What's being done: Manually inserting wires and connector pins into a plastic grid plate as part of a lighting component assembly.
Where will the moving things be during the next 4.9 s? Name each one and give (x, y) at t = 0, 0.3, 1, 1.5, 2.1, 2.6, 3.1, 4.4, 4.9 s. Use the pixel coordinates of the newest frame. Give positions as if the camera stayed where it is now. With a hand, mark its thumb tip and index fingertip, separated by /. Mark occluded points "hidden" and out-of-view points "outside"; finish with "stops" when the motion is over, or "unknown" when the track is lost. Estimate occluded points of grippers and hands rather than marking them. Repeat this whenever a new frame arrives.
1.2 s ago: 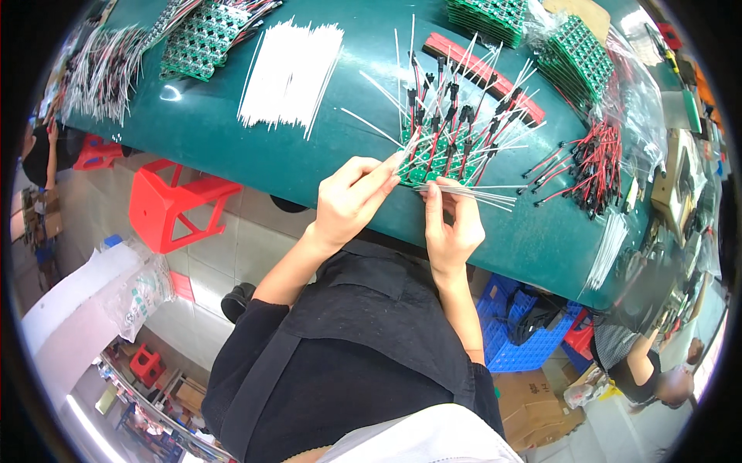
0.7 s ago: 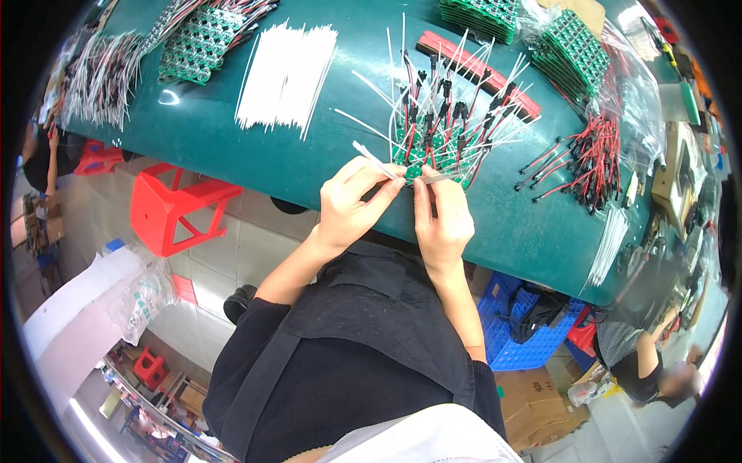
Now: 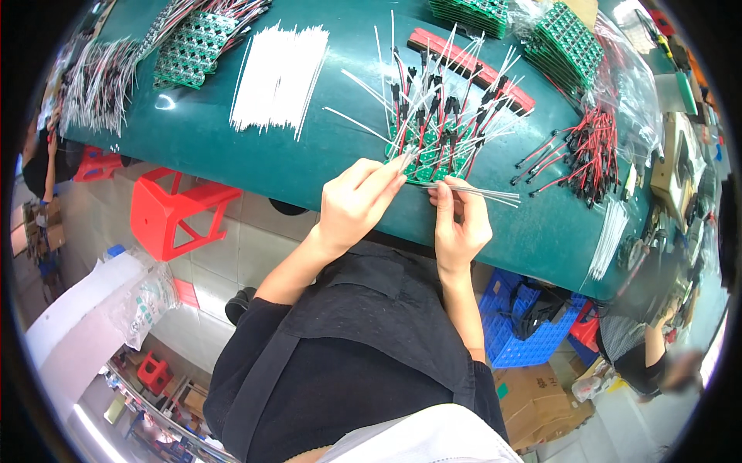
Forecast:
small bunch of white wires: (402, 162) (392, 157) (395, 174) (396, 172) (411, 169) (408, 181) (405, 176) hidden hidden
small bunch of white wires: (473, 192) (474, 192) (452, 187) (486, 190) (441, 194) (500, 209) (499, 205) (607, 241) hidden
left hand: (397, 178)/(401, 159) (399, 180)/(403, 159) (409, 179)/(409, 171) (410, 178)/(410, 167) (411, 178)/(418, 153) (424, 187)/(422, 176) (423, 181)/(422, 171) (302, 50)/(298, 31) outside
right hand: (439, 186)/(445, 179) (441, 184)/(447, 178) (428, 181)/(438, 165) (452, 192)/(456, 189) (434, 190)/(439, 183) (464, 195)/(469, 189) (461, 191)/(469, 186) (600, 254)/(606, 251) (629, 153)/(632, 143)

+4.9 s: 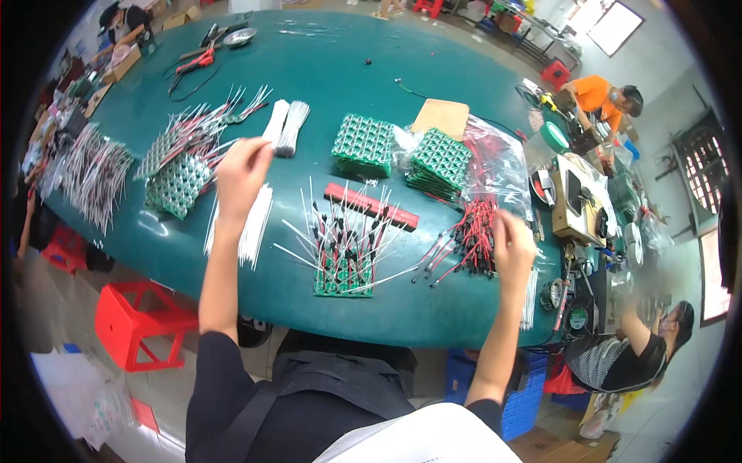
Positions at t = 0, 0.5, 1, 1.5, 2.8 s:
green grid plate with inserted wires: (345, 267) (345, 267) (345, 267) (345, 267) (330, 256)
brown cardboard sheet: (441, 118) (436, 114) (462, 108) (391, 358) (328, 288)
left hand: (265, 151)/(265, 145) (254, 217)/(255, 213) (253, 254)/(248, 246) (364, 365)/(373, 350) (294, 288)/(308, 270)
right hand: (502, 220)/(503, 210) (452, 127)/(458, 123) (521, 146)/(527, 139) (434, 346)/(442, 343) (369, 258)/(361, 246)

